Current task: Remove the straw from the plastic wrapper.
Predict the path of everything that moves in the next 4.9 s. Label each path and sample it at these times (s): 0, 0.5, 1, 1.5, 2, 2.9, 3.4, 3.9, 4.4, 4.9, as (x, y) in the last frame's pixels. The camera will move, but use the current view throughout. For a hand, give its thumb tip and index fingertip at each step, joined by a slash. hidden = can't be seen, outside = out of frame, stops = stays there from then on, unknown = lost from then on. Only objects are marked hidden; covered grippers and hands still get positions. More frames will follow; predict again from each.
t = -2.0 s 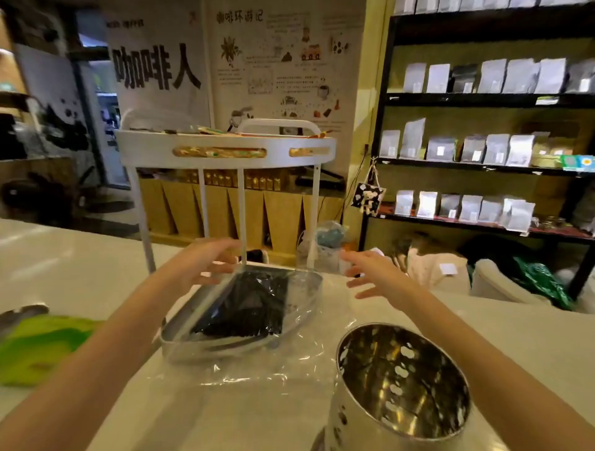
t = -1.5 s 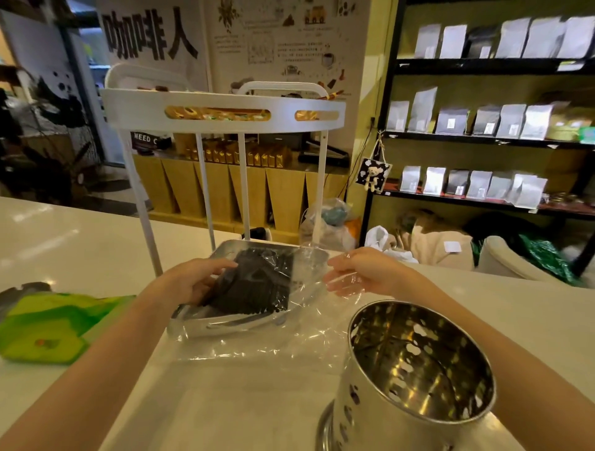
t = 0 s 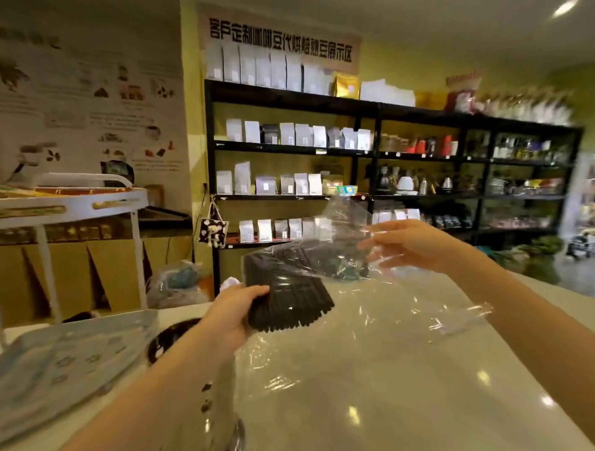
clear plastic wrapper: (344, 302) (382, 419) (355, 450) (377, 448) outside outside outside outside outside outside
bundle of black straws: (286, 288) (314, 386) (309, 415) (306, 411) (307, 412) (318, 430) (318, 430) (318, 430) (321, 424) (326, 419)
left hand: (270, 290)/(266, 286) (298, 388)/(275, 360) (291, 411)/(267, 375) (310, 438)/(315, 410) (317, 444)/(319, 410) outside outside outside outside/(291, 415) (301, 413)/(302, 405)
right hand: (373, 238)/(363, 235) (394, 335)/(383, 332) (382, 383)/(382, 350) outside outside outside outside outside (423, 413)/(425, 392) (377, 355)/(380, 360)

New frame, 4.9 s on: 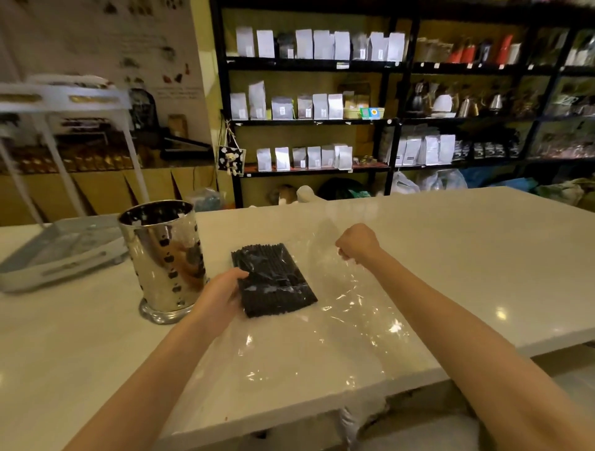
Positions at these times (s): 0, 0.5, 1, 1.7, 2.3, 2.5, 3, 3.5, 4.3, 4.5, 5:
clear plastic wrapper: (311, 312) (324, 262) (295, 154) (196, 120) (189, 123) (181, 116) (179, 111) (164, 107) (150, 63) (145, 50) (206, 0)
bundle of black straws: (272, 280) (277, 279) (238, 185) (127, 107) (142, 109) (138, 105) (132, 110) (149, 194) (153, 199) stops
left hand: (252, 274)/(256, 271) (267, 273)/(282, 279) (239, 180)/(268, 189) (144, 112)/(149, 118) (162, 129)/(162, 130) (159, 129)/(156, 127) (156, 130)/(145, 112) (149, 137)/(129, 106) (119, 74)/(119, 60) (107, 63)/(104, 49) (159, 70)/(150, 47)
right hand: (337, 244)/(339, 249) (288, 165)/(287, 179) (248, 36)/(246, 50) (228, 39)/(221, 46) (200, 58)/(201, 64) (197, 53)/(202, 60) (209, 55)/(216, 67) (215, 64)/(216, 74) (217, 35)/(217, 49) (219, 29)/(218, 44) outside

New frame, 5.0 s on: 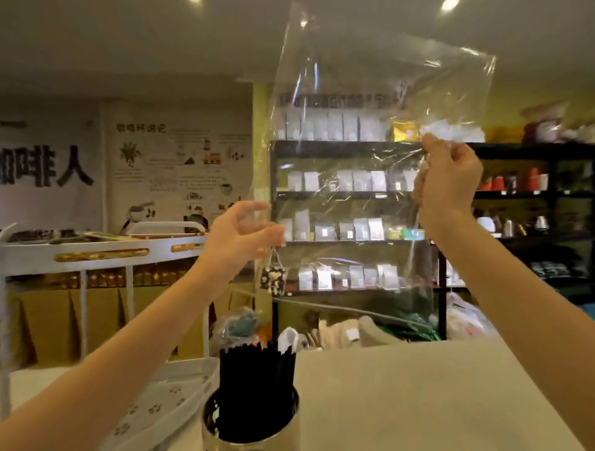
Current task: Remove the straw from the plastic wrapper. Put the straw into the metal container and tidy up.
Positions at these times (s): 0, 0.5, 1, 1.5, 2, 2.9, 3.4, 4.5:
clear plastic wrapper: (363, 172) (463, 284) outside outside outside stops
bundle of black straws: (255, 391) (255, 391) (255, 391) (255, 391) (255, 391) (256, 387) (257, 381) (261, 402)
left hand: (286, 230)/(275, 206) (432, 345)/(374, 249) outside outside outside/(379, 413) (268, 402)/(269, 363) (271, 400)/(274, 351) (273, 366)/(278, 340)
right hand: (427, 130)/(433, 149) (541, 260)/(546, 261) outside/(508, 423) outside (339, 396)/(331, 379) (261, 371)/(243, 372) (267, 371)/(258, 340) (291, 356)/(284, 350)

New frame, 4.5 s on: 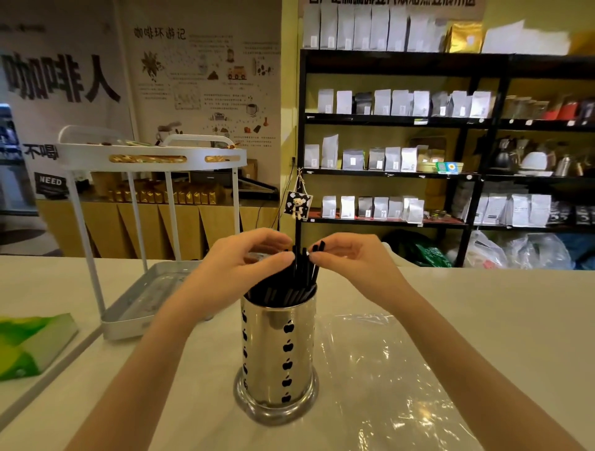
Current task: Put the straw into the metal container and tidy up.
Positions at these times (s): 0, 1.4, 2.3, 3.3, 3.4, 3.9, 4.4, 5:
single black straw: hidden hidden (317, 268) (263, 187) (258, 197) (271, 240) hidden hidden
single black straw: hidden hidden hidden hidden hidden (312, 281) (334, 250) (329, 214)
left hand: (295, 255)/(300, 238) (250, 152)/(255, 122) (313, 249)/(309, 258) (233, 148)/(219, 116) (233, 152)/(215, 120) (276, 228)/(282, 201) (295, 237)/(299, 248) (284, 225)/(294, 223)
right hand: (310, 253)/(304, 248) (304, 246)/(300, 247) (322, 251)/(315, 249) (321, 246)/(317, 242) (310, 253)/(303, 251) (309, 290)/(303, 278) (354, 216)/(349, 208) (385, 210)/(381, 207)

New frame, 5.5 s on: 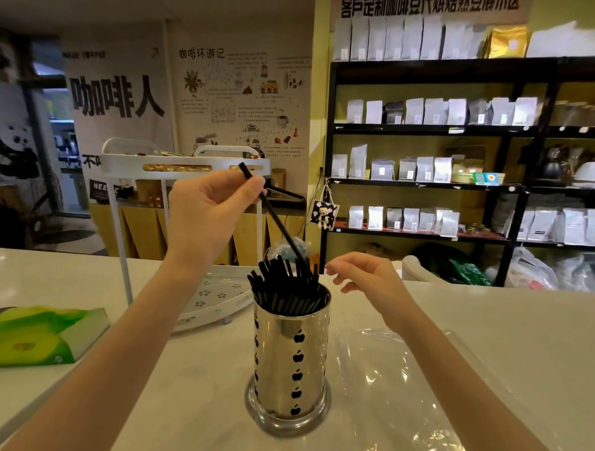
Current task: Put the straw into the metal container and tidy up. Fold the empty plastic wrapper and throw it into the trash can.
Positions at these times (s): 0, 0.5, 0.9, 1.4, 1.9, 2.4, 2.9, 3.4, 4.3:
clear plastic wrapper: (404, 395) (404, 395) (404, 395) outside outside outside outside outside outside
left hand: (261, 177)/(257, 156) (309, 255)/(315, 261) (418, 405)/(421, 380) outside/(409, 410) outside/(392, 399) outside/(382, 389) (414, 406)/(378, 366) (445, 369)/(447, 339) (549, 339)/(541, 315)
right hand: (332, 261)/(324, 266) (338, 278)/(332, 286) (365, 258)/(355, 264) (412, 314)/(402, 319) (518, 450)/(523, 442) outside/(527, 425) outside outside outside

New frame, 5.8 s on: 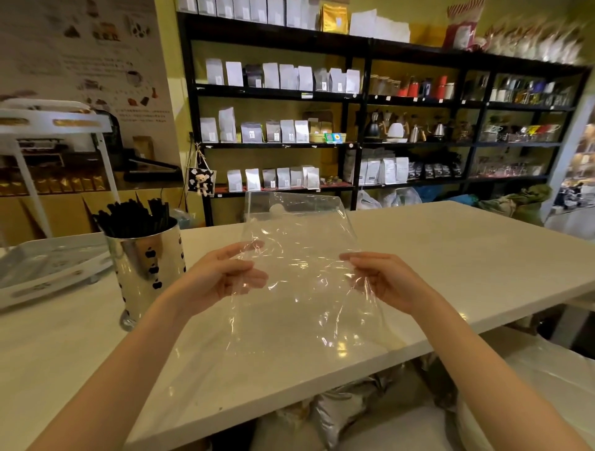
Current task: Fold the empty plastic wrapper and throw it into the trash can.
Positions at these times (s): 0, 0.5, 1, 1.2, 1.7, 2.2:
clear plastic wrapper: (302, 274) (308, 319) outside outside outside outside
left hand: (256, 265)/(267, 245) (236, 303)/(253, 301) outside outside outside outside
right hand: (350, 265)/(338, 259) (353, 266)/(347, 278) (276, 369)/(264, 354) (260, 408)/(240, 428) outside outside

